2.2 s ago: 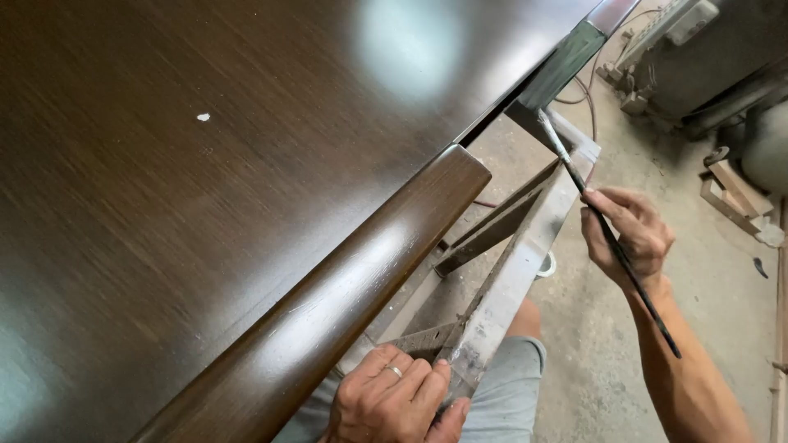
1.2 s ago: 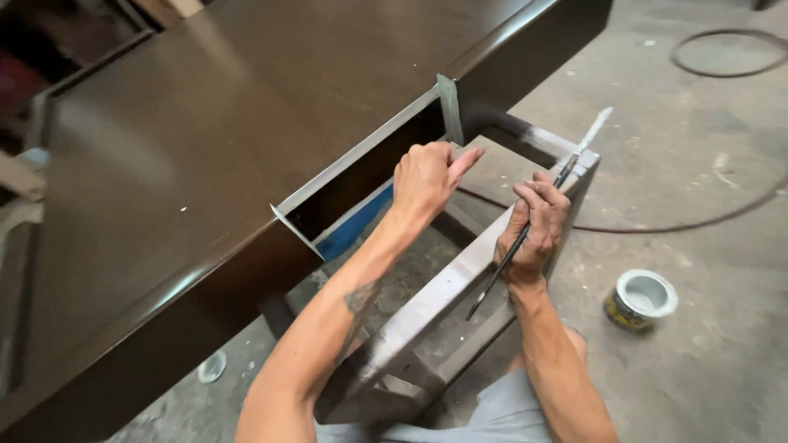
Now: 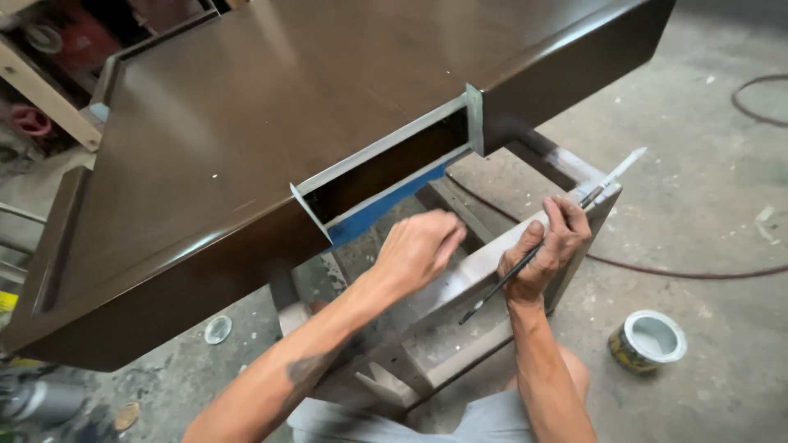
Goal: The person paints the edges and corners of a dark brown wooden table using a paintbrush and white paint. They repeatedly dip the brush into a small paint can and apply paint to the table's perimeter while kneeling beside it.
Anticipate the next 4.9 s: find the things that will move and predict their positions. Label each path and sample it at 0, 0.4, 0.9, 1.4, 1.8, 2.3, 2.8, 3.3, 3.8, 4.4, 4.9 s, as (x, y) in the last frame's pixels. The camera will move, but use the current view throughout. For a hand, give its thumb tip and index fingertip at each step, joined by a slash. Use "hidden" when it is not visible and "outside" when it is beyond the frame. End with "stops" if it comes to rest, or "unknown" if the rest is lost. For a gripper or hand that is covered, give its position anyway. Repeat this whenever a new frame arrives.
long black-handled paintbrush: (550, 236) (623, 291) (531, 273) (520, 217) (515, 210) (534, 210) (525, 213) (534, 253) (571, 199) (585, 190) (583, 195)
left hand: (463, 235)/(447, 244) (396, 335)/(373, 326) (387, 385)/(379, 323) (396, 384)/(392, 327) (399, 387)/(393, 329) (397, 386)/(390, 329) (397, 388)/(387, 330) (392, 384)/(386, 327) (497, 167)/(460, 166) (474, 72)/(451, 102) (437, 181)/(437, 186)
right hand: (538, 221)/(549, 198) (641, 273)/(630, 236) (519, 256)/(521, 249) (508, 202)/(512, 191) (503, 191)/(505, 185) (526, 189)/(519, 184) (515, 194)/(516, 186) (523, 236)/(519, 226) (556, 179)/(574, 176) (567, 180)/(577, 179) (571, 186)/(574, 182)

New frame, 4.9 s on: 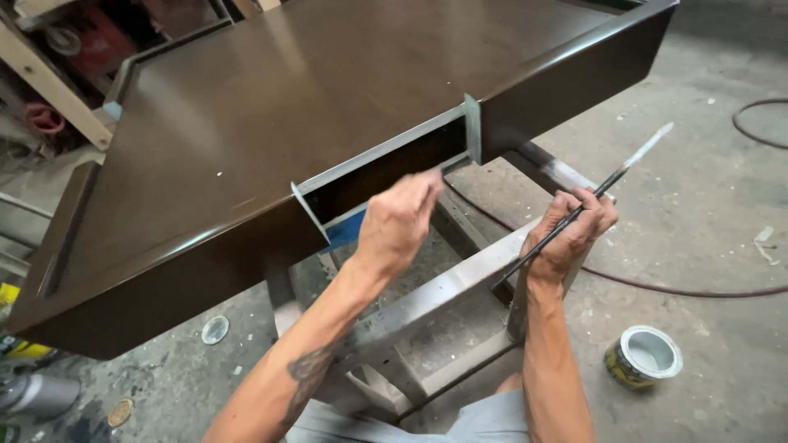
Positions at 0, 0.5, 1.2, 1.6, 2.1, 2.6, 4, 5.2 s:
long black-handled paintbrush: (579, 209) (572, 215) (722, 401) (694, 405) (659, 355) (694, 381) (438, 262) (441, 207)
left hand: (436, 189)/(436, 194) (402, 329)/(363, 340) (339, 343)/(340, 335) (335, 351)/(327, 367) unknown
right hand: (567, 200)/(571, 196) (560, 206)/(574, 195) (720, 372)/(712, 363) (679, 376)/(674, 372) (649, 349)/(646, 347) (668, 363)/(670, 372) (434, 252)/(442, 234) (442, 185)/(438, 167)

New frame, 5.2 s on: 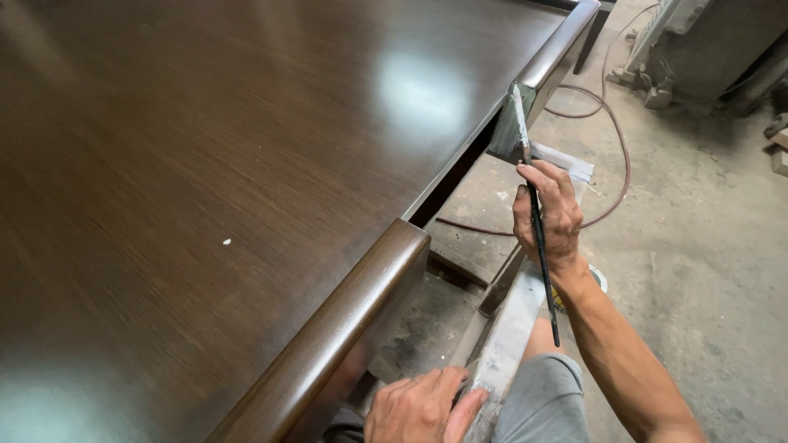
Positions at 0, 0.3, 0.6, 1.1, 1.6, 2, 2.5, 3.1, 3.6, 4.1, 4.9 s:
long black-handled paintbrush: (536, 209) (534, 209) (538, 209) (545, 211) (537, 211) (541, 211) (547, 216) (547, 216) (549, 219) (549, 220) (545, 214)
right hand: (525, 185)/(521, 167) (525, 185)/(521, 167) (529, 184)/(528, 165) (536, 186)/(534, 167) (526, 185)/(525, 167) (532, 184)/(530, 166) (539, 190)/(538, 171) (537, 191)/(537, 172) (541, 191)/(539, 172) (542, 193)/(539, 176) (536, 189)/(535, 169)

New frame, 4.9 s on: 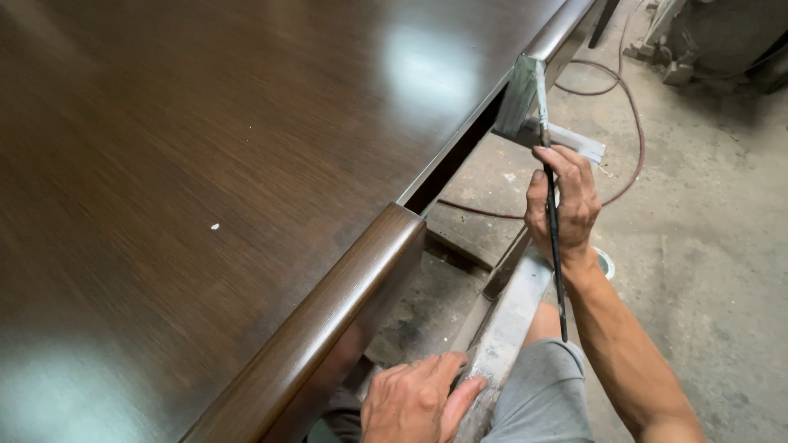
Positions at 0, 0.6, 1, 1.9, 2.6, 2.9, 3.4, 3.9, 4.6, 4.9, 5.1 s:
long black-handled paintbrush: (552, 197) (549, 200) (552, 202) (541, 194) (619, 225) (623, 223) (624, 216) (621, 217) (617, 220) (637, 214) (638, 208)
left hand: (481, 382)/(458, 368) (480, 384)/(460, 369) (482, 383)/(459, 370) (483, 385)/(461, 370) (538, 324)/(574, 285) (518, 94)/(564, 9) (493, 110)/(527, 48) (575, 77)/(565, 77) (569, 271)/(544, 291) (511, 351)/(492, 336) (522, 345)/(499, 355)
right hand: (543, 170)/(542, 149) (541, 174)/(539, 154) (543, 173)/(543, 155) (531, 164)/(527, 146) (615, 207)/(615, 185) (618, 198)/(611, 179) (617, 192)/(609, 175) (617, 191)/(607, 174) (610, 196)/(603, 179) (630, 199)/(626, 182) (639, 202)/(626, 187)

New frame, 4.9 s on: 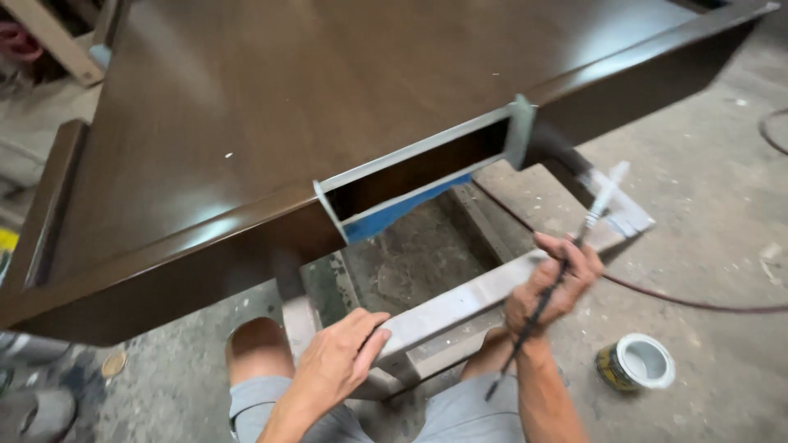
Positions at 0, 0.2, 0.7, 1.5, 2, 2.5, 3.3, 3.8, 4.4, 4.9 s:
long black-handled paintbrush: (555, 282) (569, 279) (570, 289) outside (568, 364) (480, 269) (477, 267) (475, 248) (478, 252) (468, 251)
left hand: (386, 334)/(389, 319) (405, 339)/(388, 337) (418, 348)/(384, 336) (379, 352)/(396, 312) (397, 361)/(403, 316) stops
right hand: (552, 264)/(564, 248) (565, 272)/(575, 255) (577, 284)/(577, 261) outside (564, 345)/(580, 326) (485, 237)/(493, 212) (478, 239)/(488, 217) (474, 221)/(486, 197) (479, 224)/(492, 201) (466, 223)/(477, 200)

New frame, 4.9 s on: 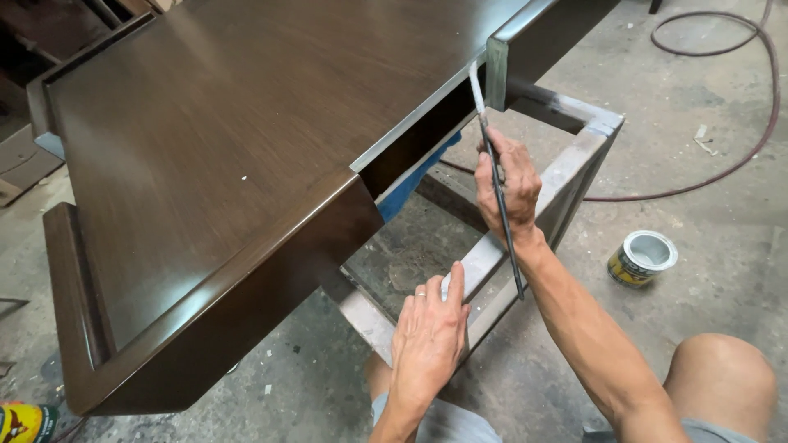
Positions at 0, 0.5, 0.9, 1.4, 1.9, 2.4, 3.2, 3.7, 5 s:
long black-handled paintbrush: (495, 178) (554, 160) (555, 181) (523, 194) (500, 202) (484, 201) (488, 204) (681, 201) (686, 246)
left hand: (467, 303)/(457, 267) (468, 306)/(453, 267) (478, 279)/(449, 279) (452, 258)/(437, 290) (449, 263)/(439, 295) (451, 267)/(442, 300) (450, 267)/(441, 301) (438, 273)/(427, 284) (450, 263)/(443, 293)
right hand: (484, 155)/(488, 130) (568, 164)/(564, 154) (537, 181)/(526, 178) (497, 198)/(480, 191) (479, 205)/(459, 195) (465, 204)/(442, 193) (467, 207)/(446, 197) (681, 201)/(669, 202) (671, 252)/(670, 253)

